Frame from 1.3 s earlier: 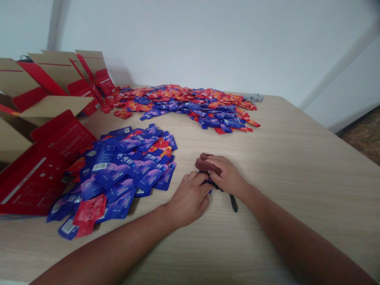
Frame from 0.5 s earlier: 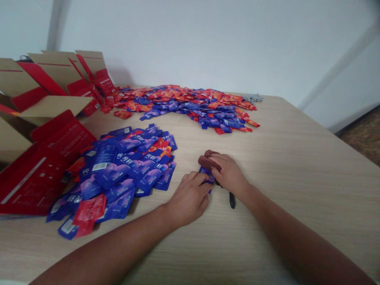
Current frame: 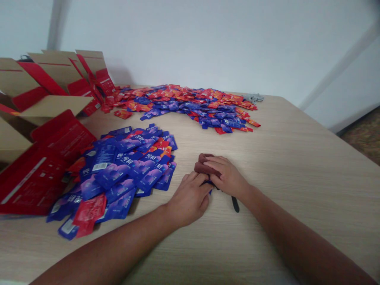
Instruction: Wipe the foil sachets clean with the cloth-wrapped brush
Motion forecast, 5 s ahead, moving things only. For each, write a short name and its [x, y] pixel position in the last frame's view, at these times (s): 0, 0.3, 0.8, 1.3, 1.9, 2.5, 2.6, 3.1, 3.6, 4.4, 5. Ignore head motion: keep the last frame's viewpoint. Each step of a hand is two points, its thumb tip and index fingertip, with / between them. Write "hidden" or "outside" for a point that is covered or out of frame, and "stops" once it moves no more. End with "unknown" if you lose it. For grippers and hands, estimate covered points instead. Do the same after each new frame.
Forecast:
brown cloth-wrapped brush with black strap: [210, 169] [210, 169] [212, 165] [209, 170] [212, 165] [210, 169] [210, 169] [213, 163] [210, 169] [214, 162] [215, 163]
right hand: [212, 175]/[203, 165] [211, 174]/[202, 165] [214, 169]/[205, 160] [211, 175]/[200, 165] [215, 168]/[206, 160] [212, 175]/[201, 165] [212, 174]/[201, 165] [215, 167]/[207, 158] [212, 174]/[202, 164] [216, 165]/[208, 156] [217, 166]/[209, 156]

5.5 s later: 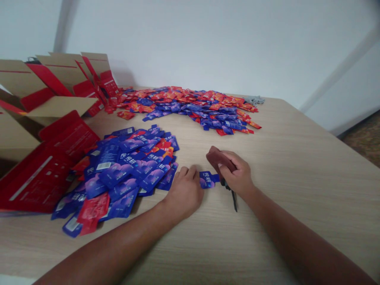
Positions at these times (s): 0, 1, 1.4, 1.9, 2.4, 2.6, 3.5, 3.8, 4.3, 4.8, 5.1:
brown cloth-wrapped brush with black strap: [221, 162] [213, 168] [211, 171] [213, 168] [208, 176] [209, 171] [208, 175] [210, 170] [208, 176] [210, 170] [211, 170]
left hand: [201, 187]/[201, 179] [208, 195]/[208, 188] [209, 196]/[206, 191] [208, 194]/[208, 192] [210, 195]/[208, 193] [210, 196]/[207, 195] stops
right hand: [223, 165]/[218, 155] [215, 172]/[206, 162] [213, 177]/[203, 166] [214, 172]/[205, 162] [211, 183]/[198, 171] [211, 176]/[201, 165] [210, 181]/[198, 168] [211, 174]/[202, 163] [210, 184]/[197, 170] [212, 175]/[202, 164] [212, 176]/[202, 164]

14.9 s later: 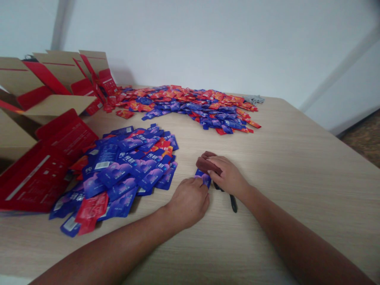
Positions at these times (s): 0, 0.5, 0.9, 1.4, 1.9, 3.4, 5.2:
brown cloth-wrapped brush with black strap: [211, 166] [208, 171] [210, 168] [215, 162] [216, 161] [219, 158] [218, 159]
purple foil sachet: [204, 177] [205, 181] [204, 178] [204, 176] [204, 177] [192, 160] [166, 179]
left hand: [209, 196]/[206, 196] [209, 195]/[205, 196] [208, 196]/[206, 195] [209, 195]/[205, 197] [208, 192]/[204, 179] [191, 159]/[190, 161] [100, 130]/[91, 126]
right hand: [211, 172]/[204, 162] [210, 178]/[201, 164] [210, 173]/[203, 163] [215, 166]/[209, 158] [216, 165]/[210, 156] [218, 161]/[212, 154] [218, 162]/[212, 153]

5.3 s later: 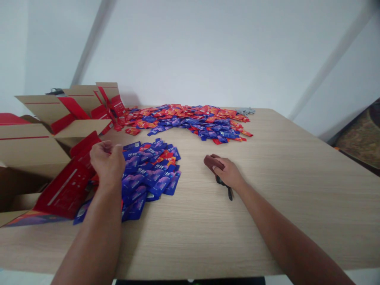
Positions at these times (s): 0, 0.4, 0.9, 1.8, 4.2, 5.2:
brown cloth-wrapped brush with black strap: [216, 165] [215, 165] [216, 164] [200, 172] stops
left hand: [119, 146]/[111, 144] [125, 146]/[117, 143] [171, 153]/[171, 151] [192, 181]/[192, 178] [196, 182]/[197, 180] [207, 178]/[205, 179]

